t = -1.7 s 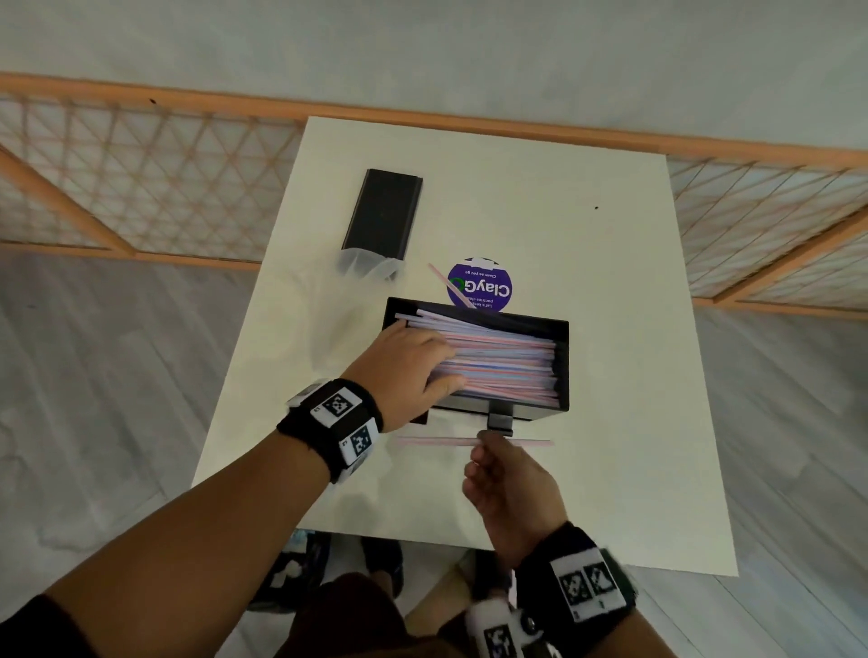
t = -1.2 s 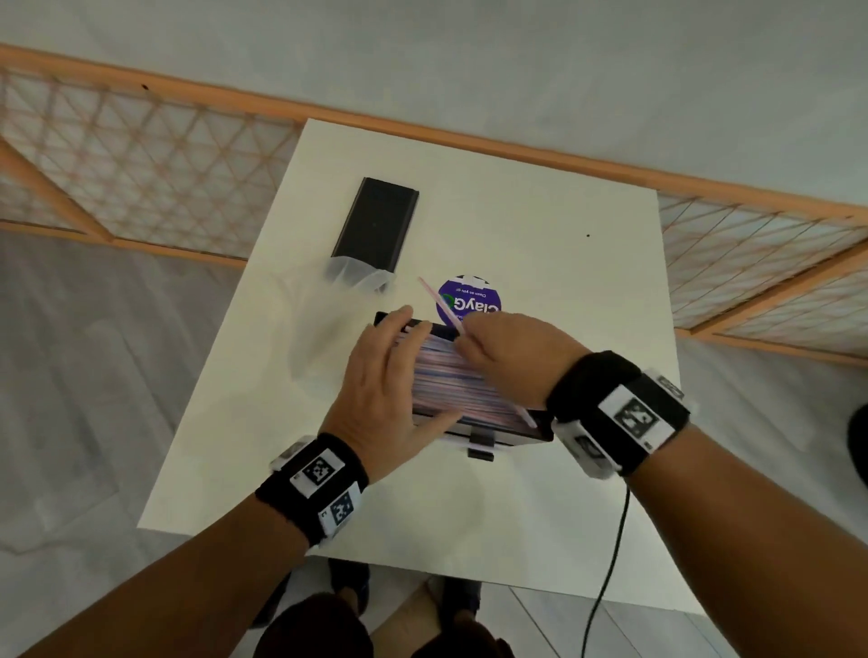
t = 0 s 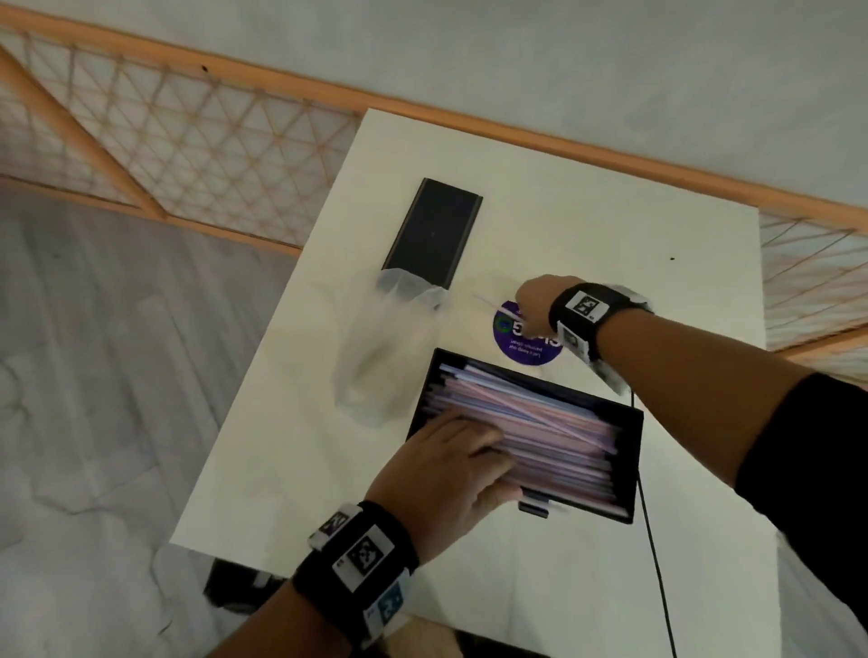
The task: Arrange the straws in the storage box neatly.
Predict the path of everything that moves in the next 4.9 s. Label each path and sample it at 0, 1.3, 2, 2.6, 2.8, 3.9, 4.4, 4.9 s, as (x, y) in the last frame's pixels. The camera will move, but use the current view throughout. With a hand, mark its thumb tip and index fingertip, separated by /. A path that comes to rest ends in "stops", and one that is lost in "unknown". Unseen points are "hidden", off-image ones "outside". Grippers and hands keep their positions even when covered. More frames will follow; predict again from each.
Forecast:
black storage box: (525, 437) (507, 486) (510, 493) (504, 485) stops
bunch of pastel straws: (522, 431) (508, 481) (512, 495) (502, 488) (497, 487) (516, 475) (495, 475) (498, 476)
pale pink straw: hidden hidden hidden hidden hidden (512, 577) (512, 577) (498, 548)
left hand: (518, 489)/(507, 466) (479, 565)/(486, 511) (508, 552)/(495, 439) (498, 528)/(492, 433) (500, 540)/(489, 435) (493, 454)/(446, 431) (380, 519)/(377, 524) (426, 515)/(423, 535)
right hand: (522, 333)/(533, 321) (530, 506)/(544, 467) (488, 502)/(517, 480) (473, 531)/(487, 461) (505, 521)/(497, 468) (570, 490)/(575, 490) (550, 500)/(554, 500) (565, 488)/(561, 488)

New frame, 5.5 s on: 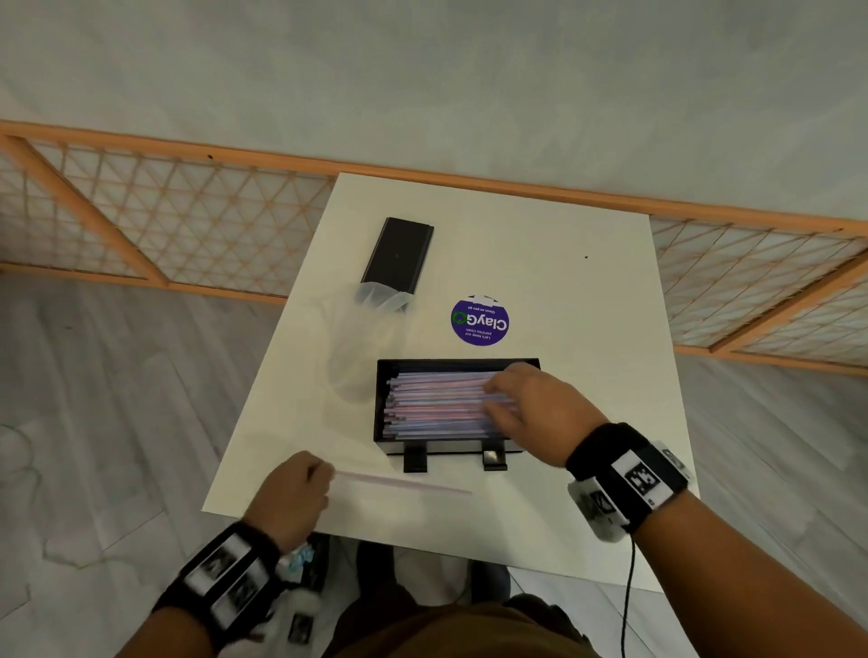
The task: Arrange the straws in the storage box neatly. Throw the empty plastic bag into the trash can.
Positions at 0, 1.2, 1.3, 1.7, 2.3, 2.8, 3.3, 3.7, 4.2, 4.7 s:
bunch of pastel straws: (450, 404) (467, 399) (468, 399) (460, 397) (448, 397) (446, 395) (444, 394) (445, 391) (413, 392) (413, 392)
left hand: (328, 467)/(328, 486) (452, 378)/(410, 380) (456, 375)/(417, 382) (443, 379)/(407, 378) (424, 392)/(416, 379) (435, 421)/(431, 415) (416, 434)/(434, 431) (425, 422)/(428, 426) (364, 319)/(367, 327) (358, 403)/(354, 353)
right hand: (488, 404)/(489, 396) (503, 424)/(507, 431) (503, 423)/(505, 423) (496, 406)/(489, 375) (479, 398)/(479, 391) (485, 394)/(479, 396) (466, 406)/(474, 411) (472, 420)/(474, 427) (451, 546)/(459, 530) (483, 569)/(491, 557)

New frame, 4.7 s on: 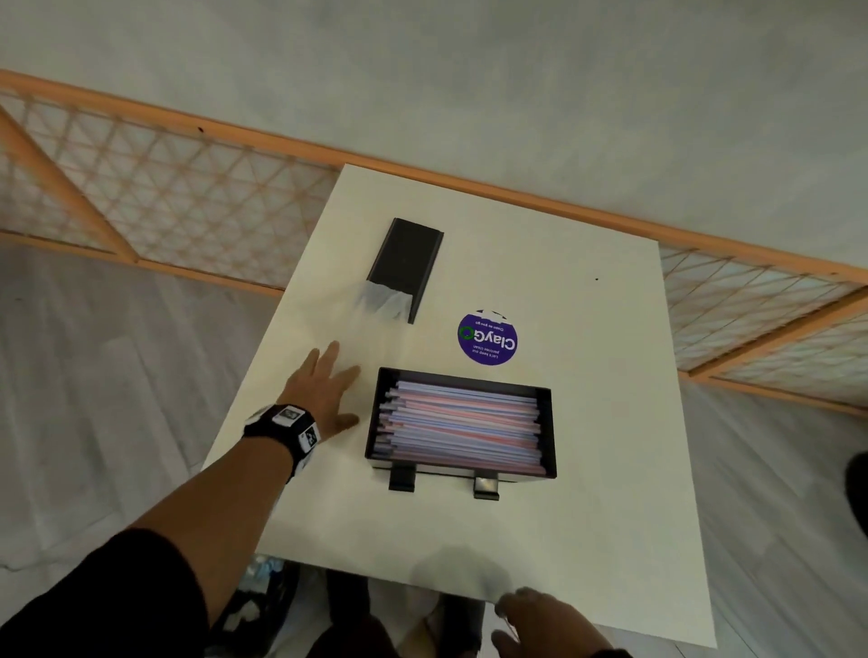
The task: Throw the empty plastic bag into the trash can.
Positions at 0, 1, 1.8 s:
clear plastic bag: (364, 339) (499, 436) (230, 471)
left hand: (355, 418)/(354, 363) (529, 513)/(524, 460) (222, 481)/(229, 460)
right hand: (490, 617)/(495, 599) (484, 441)/(470, 383) (264, 519)/(251, 470)

